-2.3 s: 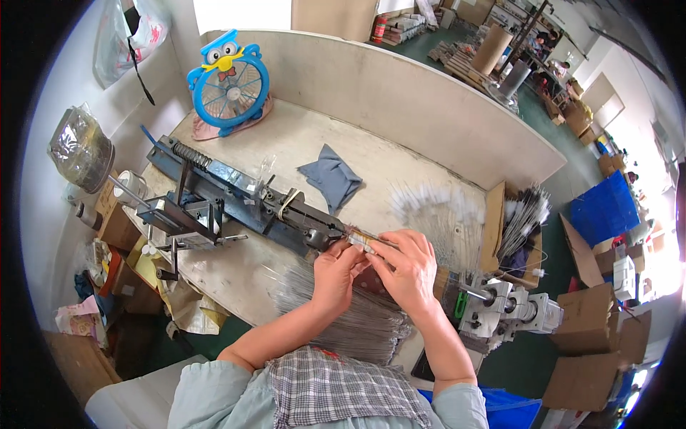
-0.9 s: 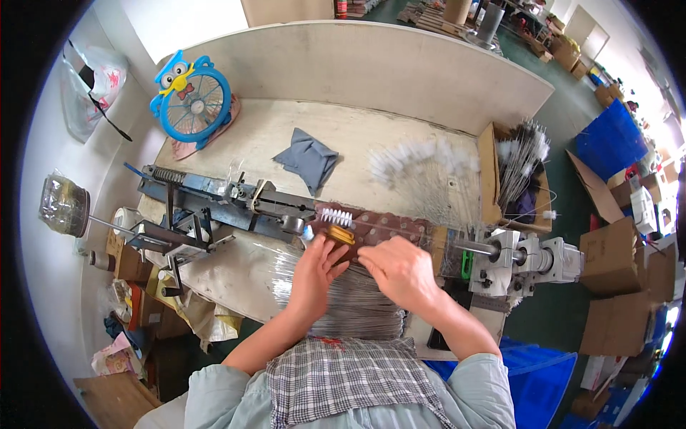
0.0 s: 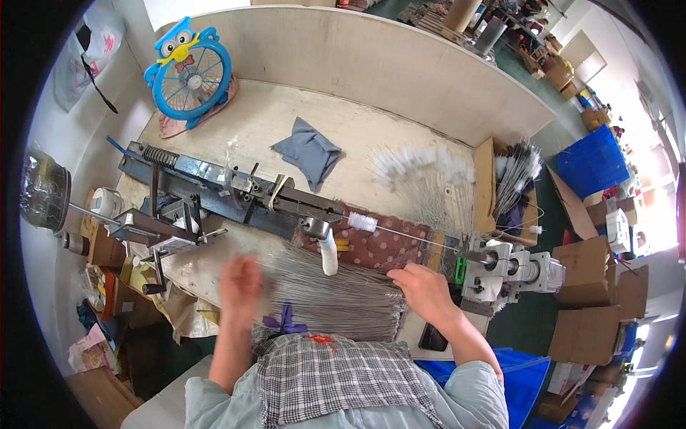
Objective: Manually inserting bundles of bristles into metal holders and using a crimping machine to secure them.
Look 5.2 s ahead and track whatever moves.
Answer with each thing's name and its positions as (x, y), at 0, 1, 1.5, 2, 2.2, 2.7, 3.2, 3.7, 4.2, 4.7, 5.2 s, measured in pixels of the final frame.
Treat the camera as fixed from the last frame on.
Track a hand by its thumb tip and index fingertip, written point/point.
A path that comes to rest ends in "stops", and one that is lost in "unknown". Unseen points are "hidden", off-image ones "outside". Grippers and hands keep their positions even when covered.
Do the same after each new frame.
brass bristle clamp: (341, 245) (341, 245) (341, 245) (341, 245) (341, 245) (341, 245) (346, 240) (349, 237) (340, 266) (395, 230) (364, 207)
white-wrapped lever handle: (328, 252) (328, 252) (328, 252) (328, 252) (295, 247) (324, 250) (325, 253) (319, 249) (312, 248) (312, 248) hidden
wire brush stem: hidden (415, 181) (405, 229) (393, 233) (397, 234) (399, 234) (386, 231) (386, 231) (386, 231) (386, 231) hidden
white bristle bundle: hidden hidden hidden hidden hidden hidden hidden hidden (209, 238) (364, 230) (337, 215)
left hand: (226, 263)/(234, 257) (421, 247)/(423, 237) (414, 213)/(419, 201) (282, 245)/(296, 259) (309, 248)/(330, 277) (325, 247)/(310, 260) (321, 241)/(321, 242) (300, 247)/(293, 239) (207, 241)/(214, 243) (361, 235)/(366, 240) (335, 222)/(343, 225)
right hand: (398, 283)/(393, 276) (460, 229)/(458, 220) (425, 238)/(424, 232) (326, 217)/(327, 214) (327, 218)/(328, 215) (332, 217)/(336, 215) (343, 241)/(338, 234) (355, 241)/(361, 237) (365, 264)/(368, 255) (396, 234)/(394, 223) (364, 214)/(366, 206)

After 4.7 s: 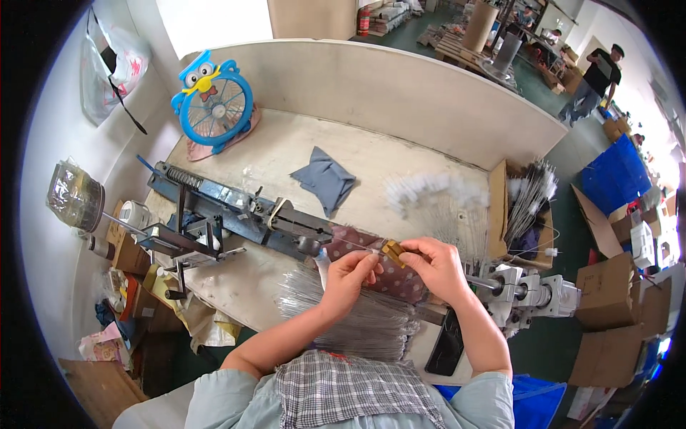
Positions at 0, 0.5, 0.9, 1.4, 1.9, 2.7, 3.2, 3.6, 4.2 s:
brass bristle clamp: (393, 253) (359, 229) (360, 246) (363, 238) hidden hidden hidden hidden hidden
white bristle bundle: (375, 253) (350, 238) (349, 240) (347, 239) (345, 240) (351, 242) (352, 241) (345, 241) (353, 242)
left hand: (371, 258)/(377, 263) (346, 245)/(354, 248) (339, 238)/(361, 247) (343, 245)/(347, 245) (347, 247)/(350, 241) (350, 246)/(353, 241) (346, 244)/(349, 239) (342, 243)/(349, 239) (346, 247)/(351, 239)
right hand: (405, 257)/(403, 247) (373, 237)/(376, 230) (365, 242)/(368, 238) (360, 252)/(358, 237) (363, 254)/(360, 241) (367, 254)/(367, 239) (364, 251)/(361, 237) (357, 253)/(351, 236) (366, 255)/(365, 238)

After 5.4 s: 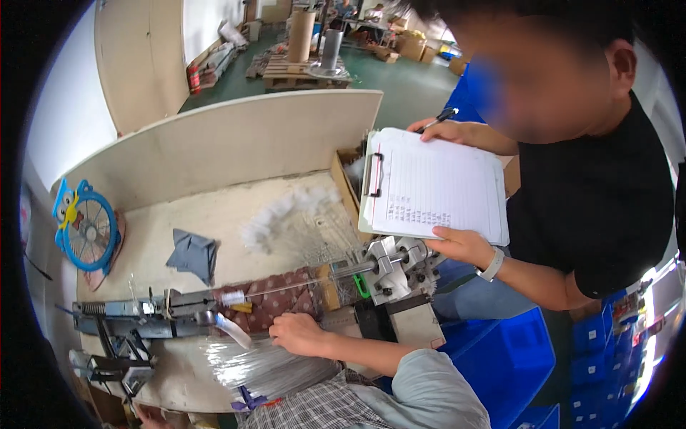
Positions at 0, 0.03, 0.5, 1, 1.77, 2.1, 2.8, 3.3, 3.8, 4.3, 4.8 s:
white-wrapped lever handle: (233, 330) (233, 330) (233, 330) (237, 331) (175, 338) stops
wire brush stem: hidden hidden hidden hidden hidden hidden hidden (273, 283) (294, 280) (259, 298) (271, 291)
white bristle bundle: (233, 297) (233, 297) (233, 297) (233, 297) (249, 304) (251, 306) hidden hidden hidden hidden hidden
left hand: (136, 406)/(135, 400) (134, 406)/(134, 401) (140, 399)/(144, 393) (224, 315)/(228, 314) (313, 292)/(311, 275) (308, 281)/(310, 270) (303, 253)/(303, 247) (300, 300)/(302, 289) (294, 277)/(308, 282) (263, 296)/(274, 292) (176, 330)/(203, 330)
right hand: (275, 342)/(278, 337) (275, 341)/(278, 337) (267, 333)/(271, 332) (266, 330)/(265, 327) (271, 332)/(264, 316) (268, 332)/(263, 320) (284, 337)/(277, 330) (325, 262)/(318, 258) (336, 273)/(332, 268) (285, 295)/(285, 290) (216, 305)/(219, 301)

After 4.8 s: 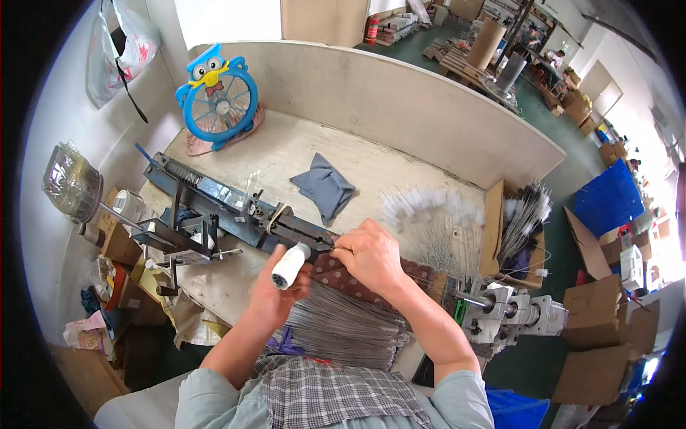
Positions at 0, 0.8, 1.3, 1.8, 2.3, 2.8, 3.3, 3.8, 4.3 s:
brass bristle clamp: (347, 261) (349, 260) (348, 285) (388, 263) (392, 270) (355, 258) (359, 258) (350, 257) (350, 257)
white-wrapped lever handle: (289, 266) (322, 272) stops
wire brush stem: (402, 273) (384, 265) stops
white bristle bundle: hidden hidden (219, 258) (350, 268) (359, 252) (343, 251) (348, 251) (349, 257) (342, 257)
left hand: (279, 249)/(305, 264) (337, 286)/(324, 277) (217, 255)/(226, 261) (347, 276)/(353, 279) (352, 263)/(356, 263) (341, 256)/(353, 264) (334, 253)/(346, 254) (346, 259)/(350, 253) (332, 254)/(343, 253)
right hand: (336, 252)/(340, 250) (351, 269)/(352, 255) (358, 288)/(358, 277) (400, 268)/(400, 258) (398, 277)/(400, 265) (361, 255)/(361, 251) (359, 261)/(362, 243) (367, 269)/(366, 254) (352, 264)/(353, 248)

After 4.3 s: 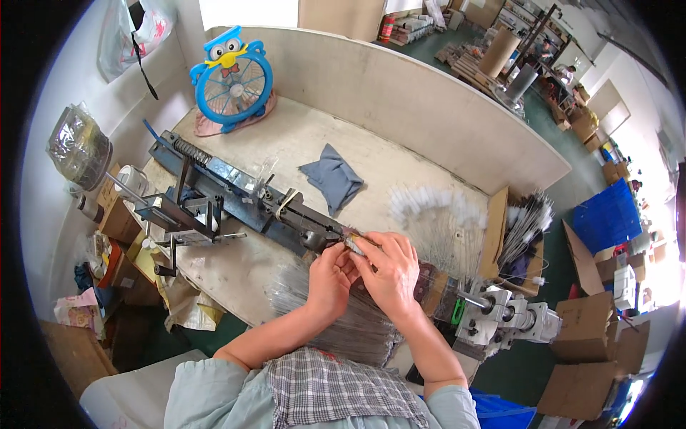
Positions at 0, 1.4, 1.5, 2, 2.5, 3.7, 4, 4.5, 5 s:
brass bristle clamp: (353, 235) (353, 235) (353, 235) (353, 235) (353, 235) (353, 235) (353, 235) (353, 235) (354, 249)
white-wrapped lever handle: (329, 267) (329, 267) (329, 267) (329, 267) (329, 267) (329, 267) (329, 267) (329, 267) (290, 249)
wire brush stem: hidden hidden hidden hidden hidden (476, 224) (450, 236) (395, 266) (404, 270)
white bristle bundle: (355, 247) (363, 248) (365, 248) (373, 255) (373, 255) (373, 255) (368, 257) hidden hidden
left hand: (339, 246)/(350, 245) (326, 242)/(350, 243) (314, 239)/(352, 241) (311, 271)/(316, 259) (138, 247)/(150, 251) (399, 328)/(404, 319) (433, 287)/(441, 279) (361, 298)/(372, 286) (290, 236)/(316, 258)
right hand: (358, 256)/(362, 241) (369, 273)/(384, 248) (367, 274)/(385, 245) (385, 314)/(388, 307) (396, 315)/(398, 312) (496, 282)/(494, 268) (470, 274)/(472, 262) (408, 273)/(411, 265) (344, 243)/(347, 241)

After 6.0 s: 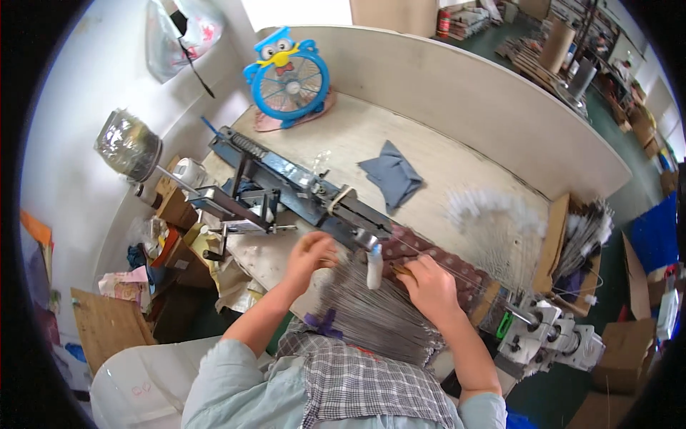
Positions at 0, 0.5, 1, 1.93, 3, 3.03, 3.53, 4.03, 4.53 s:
brass bristle clamp: (403, 271) (402, 277) (447, 267) (414, 250) (406, 240) (406, 240) (406, 240) (406, 240) hidden
white bristle bundle: hidden (278, 229) (432, 259) (405, 242) (409, 245) (409, 244) (411, 246) (410, 246) (406, 244)
left hand: (327, 240)/(327, 241) (274, 232)/(280, 235) (425, 265)/(430, 266) (394, 244)/(409, 257) (407, 249)/(408, 244) (406, 248)/(407, 244) (397, 246)/(404, 242) (400, 248)/(404, 241) (395, 244)/(402, 242)
right hand: (401, 278)/(407, 272) (410, 283)/(414, 273) (458, 274)/(460, 262) (420, 248)/(423, 245) (422, 262)/(425, 245) (421, 262)/(423, 245) (414, 258)/(424, 241) (416, 259)/(418, 244) (412, 256)/(414, 241)

